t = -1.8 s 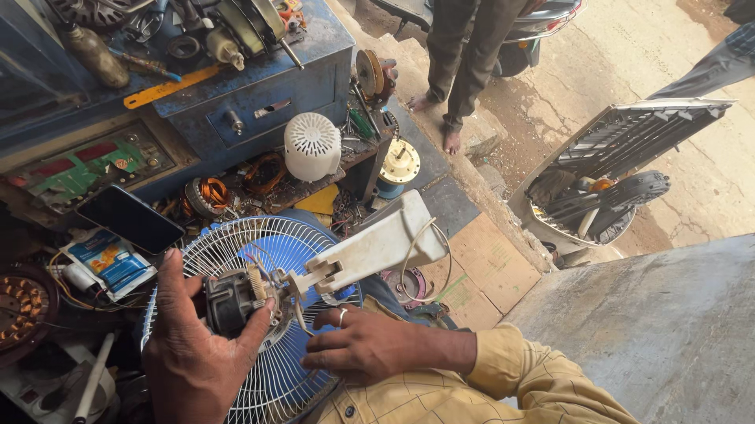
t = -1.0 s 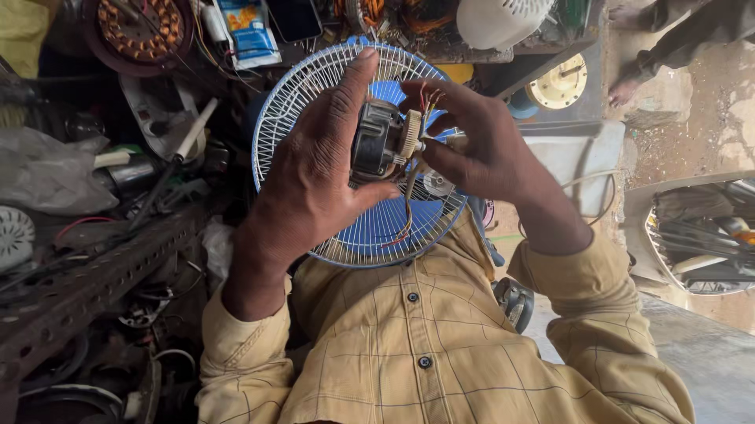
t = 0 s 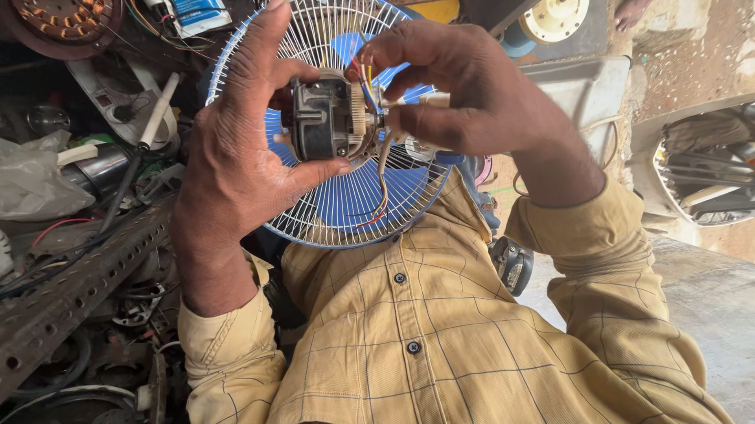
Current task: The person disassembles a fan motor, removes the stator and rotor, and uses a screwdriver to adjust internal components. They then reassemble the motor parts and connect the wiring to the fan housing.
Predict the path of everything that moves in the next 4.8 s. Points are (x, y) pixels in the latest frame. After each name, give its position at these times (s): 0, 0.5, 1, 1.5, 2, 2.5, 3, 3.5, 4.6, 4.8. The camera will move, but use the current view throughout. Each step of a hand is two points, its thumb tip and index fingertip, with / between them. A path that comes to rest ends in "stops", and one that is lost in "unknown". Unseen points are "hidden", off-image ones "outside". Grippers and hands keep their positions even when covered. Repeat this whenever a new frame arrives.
blue-bladed fan with exposed motor: (348, 120) (360, 119) (346, 116) (365, 79) (375, 57) (378, 58) (367, 75) (358, 99) (368, 187) (371, 203)
left hand: (363, 170)/(279, 12) (355, 164)/(294, 24) (351, 180)/(292, 28) (362, 159)/(320, 18) (364, 151)/(322, 1) (375, 149)/(330, 2) (372, 152)/(336, 5) (363, 178)/(311, 26) (360, 123)/(317, 74) (353, 127)/(310, 80)
right hand: (397, 121)/(371, 71) (434, 45)/(422, 47) (399, 90)/(398, 58) (388, 145)/(380, 69) (389, 101)/(391, 60) (394, 77)/(396, 49) (396, 94)/(380, 63) (392, 143)/(382, 62) (442, 104)/(444, 17) (447, 97)/(462, 0)

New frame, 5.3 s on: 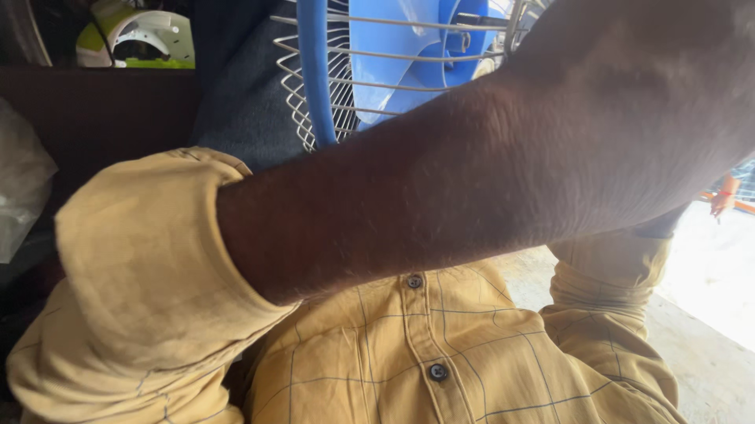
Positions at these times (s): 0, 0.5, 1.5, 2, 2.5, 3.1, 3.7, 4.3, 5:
blue-bladed fan with exposed motor: (413, 59) (372, 54) (459, 98) (501, 119) (506, 125) (533, 131) (458, 106) (481, 109) (510, 117)
left hand: (623, 127)/(689, 41) (606, 156)/(646, 74) unknown
right hand: (618, 81)/outside (614, 85)/(689, 3) (594, 137)/(662, 60) (584, 140)/(648, 60) (591, 146)/(645, 72) (592, 149)/(660, 57) (542, 132)/(498, 129) (557, 125)/(538, 72) (581, 150)/(626, 58)

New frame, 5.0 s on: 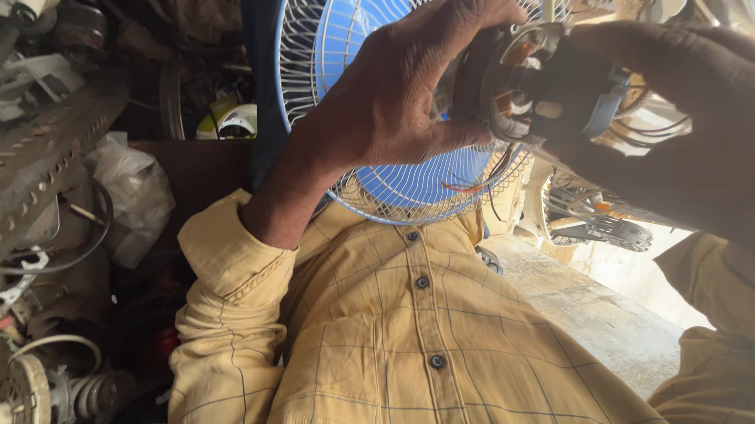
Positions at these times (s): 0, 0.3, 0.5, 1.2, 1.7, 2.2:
blue-bladed fan with exposed motor: (472, 100) (464, 92) (455, 85) outside outside outside
left hand: (500, 138)/(505, 21) (488, 140)/(497, 4) (477, 140)/outside (451, 129)/outside (466, 71)/outside (471, 120)/outside
right hand: (549, 138)/(574, 43) (535, 134)/(563, 45) (539, 132)/(562, 40) (541, 175)/(563, 15) (520, 83)/(526, 20) (518, 123)/(529, 22)

